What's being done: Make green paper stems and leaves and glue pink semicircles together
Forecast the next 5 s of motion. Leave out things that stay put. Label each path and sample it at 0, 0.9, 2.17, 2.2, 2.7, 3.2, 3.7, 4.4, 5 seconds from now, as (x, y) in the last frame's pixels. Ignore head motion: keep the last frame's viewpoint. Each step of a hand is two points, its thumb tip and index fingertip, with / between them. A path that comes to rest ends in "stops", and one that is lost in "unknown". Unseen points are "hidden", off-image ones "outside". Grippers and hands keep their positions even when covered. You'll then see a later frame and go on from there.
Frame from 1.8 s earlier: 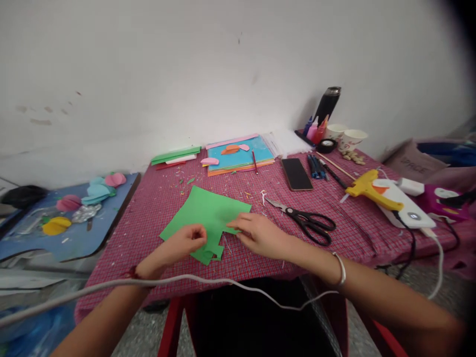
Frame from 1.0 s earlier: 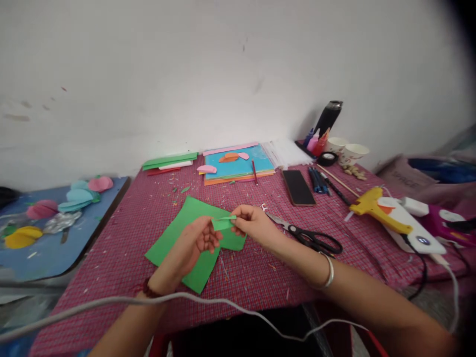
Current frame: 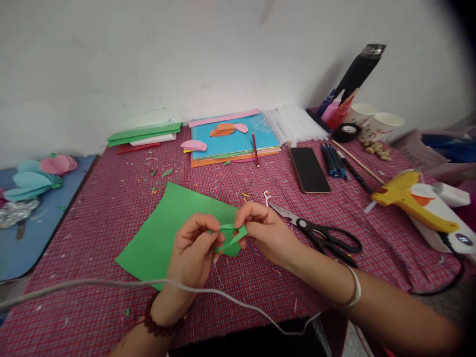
black-handled scissors: (316, 232) (316, 232) (316, 232) (316, 232) (307, 224) (315, 228) (258, 233) (253, 226) (255, 226)
small green paper leaf piece: (231, 234) (233, 246) (230, 242) (232, 245) (215, 219) (202, 213) (175, 199) (186, 204) (190, 202)
left hand: (221, 230)/(214, 230) (231, 231)/(225, 248) (220, 231)/(220, 239) (227, 238)/(227, 242) (216, 223)/(209, 224) (204, 216)/(197, 218) (181, 206)/(175, 205) (197, 206)/(187, 206) (199, 205)/(191, 206)
right hand: (239, 229)/(238, 226) (247, 241)/(241, 244) (239, 237)/(247, 246) (239, 240)/(247, 249) (297, 224)/(292, 225) (334, 247)/(321, 228) (263, 266)/(237, 227) (252, 249)/(232, 225) (252, 247)/(236, 224)

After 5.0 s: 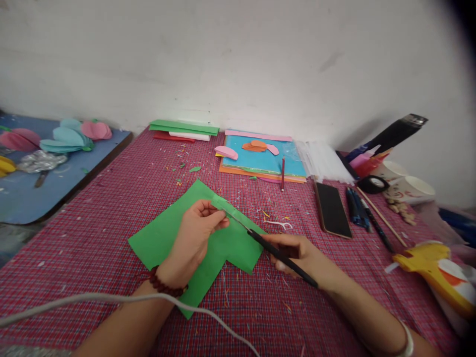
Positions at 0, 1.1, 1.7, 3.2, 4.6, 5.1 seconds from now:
small green paper leaf piece: (220, 205) (220, 201) (222, 202) (219, 201) (224, 205) (230, 209)
left hand: (228, 210)/(219, 209) (228, 206)/(219, 212) (229, 207)/(221, 213) (227, 203)/(221, 211) (233, 210)/(224, 218) (238, 213)/(229, 221)
right hand: (272, 270)/(257, 242) (281, 264)/(260, 240) (278, 265)/(259, 241) (273, 264)/(256, 242) (275, 267)/(257, 243) (277, 265)/(258, 243)

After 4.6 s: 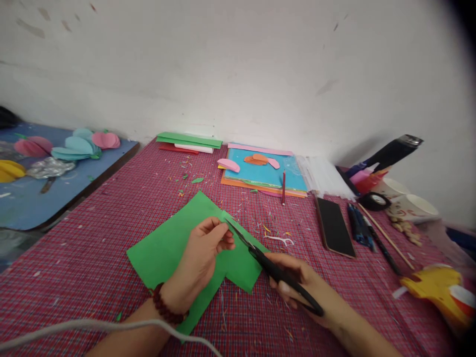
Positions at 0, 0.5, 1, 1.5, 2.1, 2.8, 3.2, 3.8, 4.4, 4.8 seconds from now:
black-handled scissors: (272, 268) (273, 268) (275, 270) (277, 269) (277, 270) (303, 234) stops
small green paper leaf piece: (225, 219) (230, 223) (230, 224) (230, 230) (231, 234) (234, 239) (244, 248) (249, 254) stops
left hand: (233, 225)/(224, 232) (239, 227)/(230, 235) (236, 228)/(229, 236) (237, 229)/(229, 239) (237, 235)/(226, 243) (241, 240)/(232, 240) (251, 253)/(245, 250) (255, 265)/(251, 254) (254, 264)/(254, 257) (255, 265)/(253, 258)
right hand: (275, 288)/(257, 259) (278, 285)/(258, 259) (281, 290)/(260, 262) (282, 293)/(264, 263) (281, 297)/(264, 260) (304, 242)/(297, 224) (295, 246)/(282, 244) (259, 262)/(257, 271) (257, 267)/(260, 274) (257, 267)/(261, 275)

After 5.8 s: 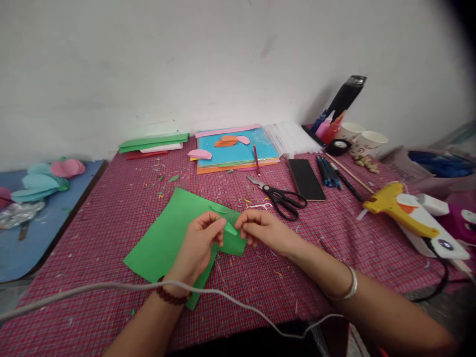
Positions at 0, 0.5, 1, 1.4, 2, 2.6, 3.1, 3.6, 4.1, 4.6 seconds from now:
red pencil: (257, 160) (257, 160) (257, 160) (257, 160) (257, 160) (257, 160) (255, 155) (257, 151) (254, 205) (255, 219)
small green paper leaf piece: (231, 229) (231, 225) (205, 221) (190, 228) (215, 221) (209, 208) (224, 224) (222, 224) (221, 224) (221, 220)
green paper offcut: (218, 221) (218, 221) (218, 221) (218, 221) (218, 221) (179, 217) (154, 214) stops
left hand: (229, 220)/(222, 226) (213, 206)/(225, 219) (207, 215)/(200, 217) (191, 219)/(187, 223) (218, 226)/(214, 229) unknown
right hand: (241, 229)/(237, 230) (234, 232)/(241, 234) (243, 224)/(243, 229) (242, 234)/(237, 236) (239, 229)/(236, 230) (238, 242)/(229, 241) (257, 161)/(258, 161) (256, 149)/(250, 150) (244, 198)/(232, 202) (237, 218)/(234, 221)

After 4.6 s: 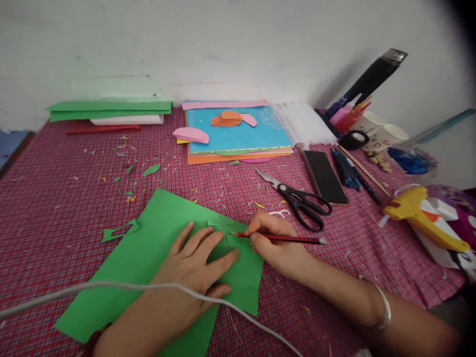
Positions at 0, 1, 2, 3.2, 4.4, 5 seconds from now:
red pencil: (279, 237) (284, 240) (279, 236) (289, 239) (287, 237) (288, 242)
right hand: (254, 235)/(251, 241) (261, 241)/(258, 250) (257, 236)/(254, 244) (265, 238)/(262, 248) (263, 237)/(260, 246) (264, 243)/(262, 253)

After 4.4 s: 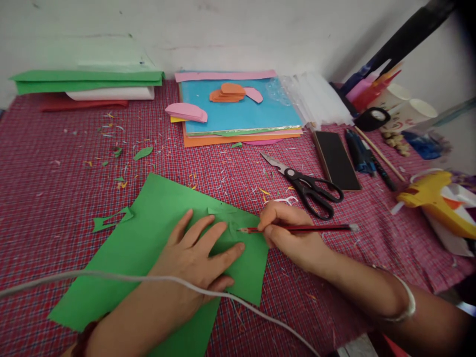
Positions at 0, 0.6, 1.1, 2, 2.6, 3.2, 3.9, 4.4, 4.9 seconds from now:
red pencil: (297, 228) (299, 233) (300, 231) (298, 237) (298, 234) (297, 228) (286, 233) (284, 211) (266, 197)
small green paper leaf piece: (234, 230) (234, 230) (234, 230) (234, 230) (234, 230) (234, 230) (234, 230) (233, 241) (253, 245)
left hand: (231, 277)/(242, 248) (232, 277)/(242, 249) (232, 277)/(243, 253) (235, 291)/(244, 265) (231, 291)/(244, 259) (231, 289)/(246, 257) (230, 291)/(245, 260) (230, 243)/(239, 228) (237, 247)/(238, 251)
right hand: (268, 227)/(266, 236) (270, 232)/(267, 243) (270, 233)/(268, 245) (272, 239)/(269, 253) (270, 237)/(269, 246) (266, 228)/(268, 235) (257, 228)/(254, 234) (285, 200)/(263, 196) (279, 240)/(260, 240)

